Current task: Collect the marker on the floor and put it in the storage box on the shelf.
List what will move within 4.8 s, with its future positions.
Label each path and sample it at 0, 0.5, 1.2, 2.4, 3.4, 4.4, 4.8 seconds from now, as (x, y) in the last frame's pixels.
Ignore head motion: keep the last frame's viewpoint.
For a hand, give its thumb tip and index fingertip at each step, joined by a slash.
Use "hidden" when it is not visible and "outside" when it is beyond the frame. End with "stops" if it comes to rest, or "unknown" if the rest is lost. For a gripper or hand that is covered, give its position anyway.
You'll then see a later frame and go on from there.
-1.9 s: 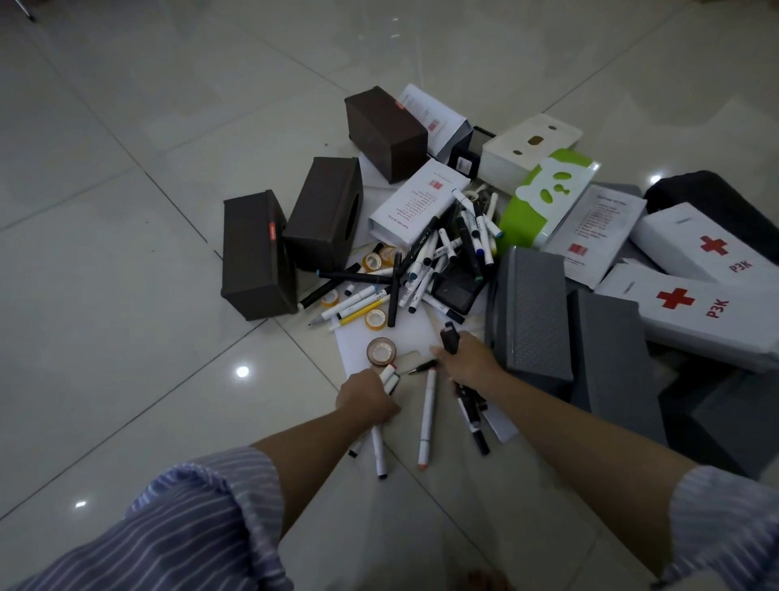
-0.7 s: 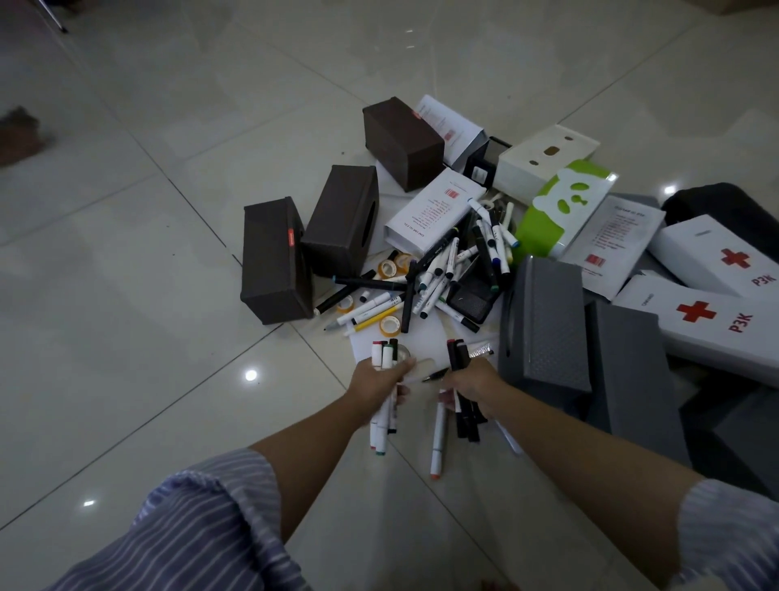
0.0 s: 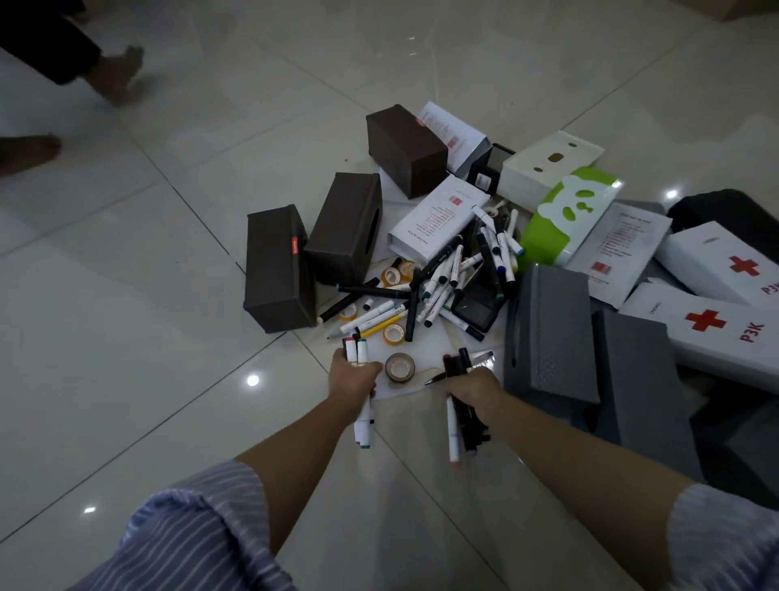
bunch of white markers: (359, 392) (399, 324) (424, 274) hidden hidden hidden hidden
bunch of mostly black markers: (464, 402) (482, 298) (484, 289) hidden hidden hidden hidden
left hand: (378, 366)/(364, 360) (413, 297)/(417, 293) (455, 275)/(435, 277) unknown
right hand: (438, 393)/(452, 389) (475, 267)/(474, 277) (473, 259)/(473, 261) unknown

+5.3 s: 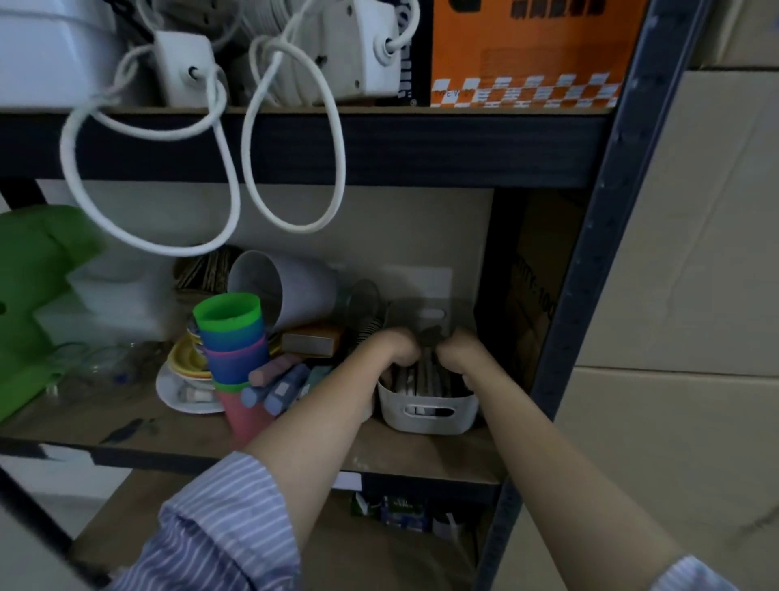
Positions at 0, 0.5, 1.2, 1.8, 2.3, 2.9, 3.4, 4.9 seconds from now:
bunch of white markers: (410, 375) (418, 391) (418, 391) hidden hidden hidden hidden hidden
bunch of mostly black markers: (444, 375) (448, 395) (448, 395) hidden hidden hidden hidden hidden
left hand: (412, 352)/(408, 360) (399, 371)/(406, 378) outside unknown
right hand: (441, 343)/(440, 344) (435, 355)/(431, 328) outside unknown

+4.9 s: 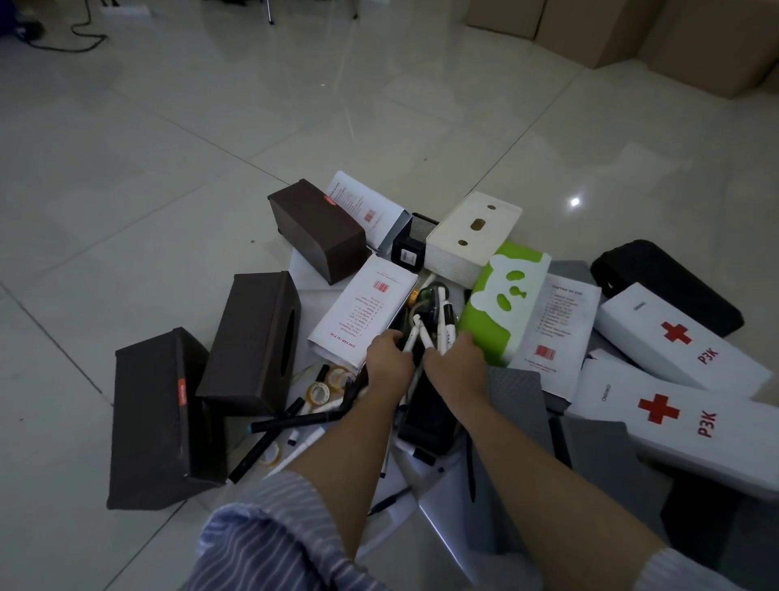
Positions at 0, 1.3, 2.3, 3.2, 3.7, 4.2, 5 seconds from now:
bunch of black and white markers: (392, 353) (351, 372) (323, 381) (312, 411) (312, 424) (335, 423) (260, 430)
bunch of black and white markers: (443, 331) (436, 336) (402, 384) (394, 403) (373, 430) (396, 428) (374, 431)
left hand: (407, 351)/(398, 334) (357, 368)/(354, 383) (334, 380)/(329, 386) (336, 404)/(332, 406) (339, 417)/(332, 433) (356, 429)/(338, 431) (277, 440)/(260, 437)
right hand: (431, 349)/(444, 347) (438, 349)/(439, 344) (391, 376)/(396, 381) (372, 401)/(373, 398) (360, 440)/(367, 436) (371, 412)/(398, 398) (346, 412)/(347, 418)

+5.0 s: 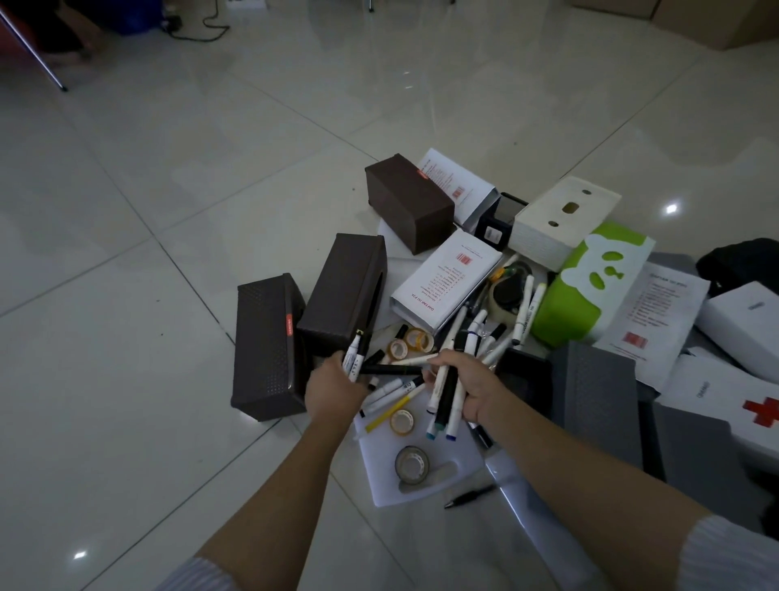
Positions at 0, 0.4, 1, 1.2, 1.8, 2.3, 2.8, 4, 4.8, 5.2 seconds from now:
bunch of black and white markers: (349, 368) (387, 378) (400, 330) (416, 297) outside hidden hidden hidden hidden hidden
bunch of black and white markers: (453, 384) (464, 381) (471, 333) (479, 303) outside hidden hidden hidden hidden hidden
left hand: (362, 379)/(349, 374) (377, 380)/(389, 372) (425, 318)/(418, 321) (448, 275)/(441, 287) outside unknown
right hand: (427, 363)/(429, 368) (443, 349)/(448, 359) (455, 308)/(462, 312) (461, 273)/(468, 274) outside unknown

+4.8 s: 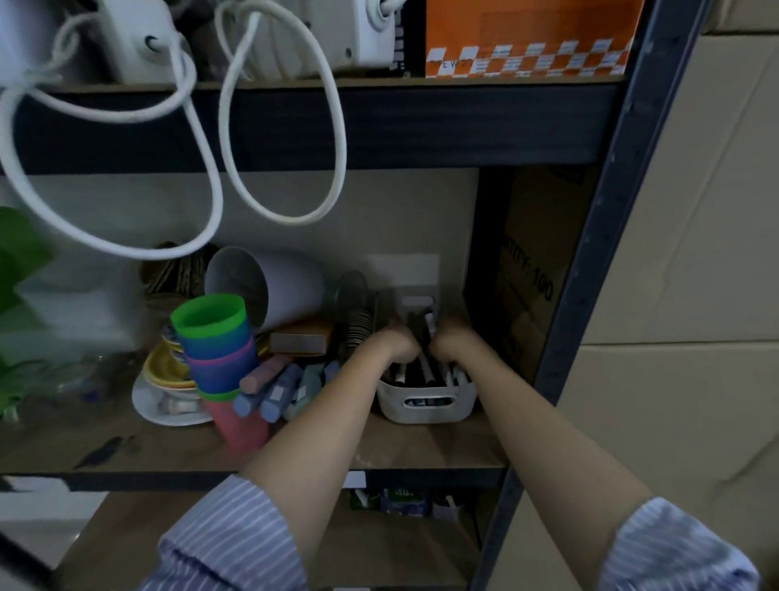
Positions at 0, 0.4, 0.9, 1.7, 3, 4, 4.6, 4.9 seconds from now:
bunch of black and white markers: (441, 357) (453, 367) (485, 381) hidden hidden hidden hidden hidden
left hand: (411, 345)/(402, 337) (403, 354)/(395, 351) (361, 434)/(365, 415) unknown
right hand: (426, 339)/(435, 326) (443, 345)/(441, 342) (399, 444)/(379, 412) unknown

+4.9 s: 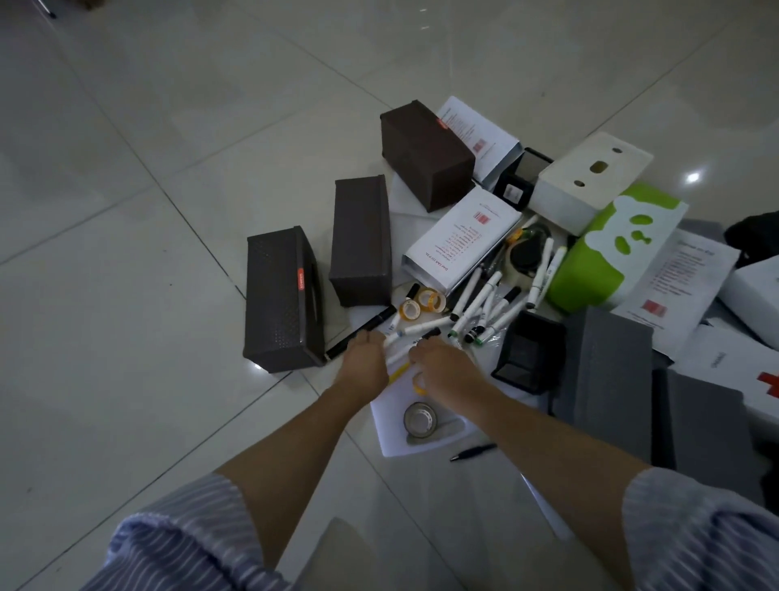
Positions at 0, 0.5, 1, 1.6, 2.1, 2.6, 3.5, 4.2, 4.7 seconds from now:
handful of black and white markers: (382, 345) (362, 330) (356, 334) (391, 346) (406, 366) (397, 361) (393, 305) (401, 318) (414, 319)
handful of white markers with black caps: (426, 356) (415, 350) (460, 323) (456, 356) (468, 376) (469, 424) (501, 312) (488, 308) (503, 304)
yellow pen: (399, 372) (399, 372) (399, 372) (399, 372) (416, 379) hidden hidden hidden hidden
left hand: (376, 354)/(377, 341) (361, 340)/(356, 330) (360, 350)/(346, 334) (416, 336)/(393, 352) (404, 375)/(404, 362) (400, 374)/(398, 369) (393, 315)/(396, 319) (400, 332)/(389, 312) (416, 327)/(410, 316)
right hand: (425, 370)/(416, 357) (417, 357)/(393, 336) (457, 325)/(455, 324) (461, 360)/(465, 343) (447, 367)/(455, 368) (481, 451)/(473, 425) (479, 288)/(486, 307) (461, 301)/(490, 301) (493, 286)/(498, 291)

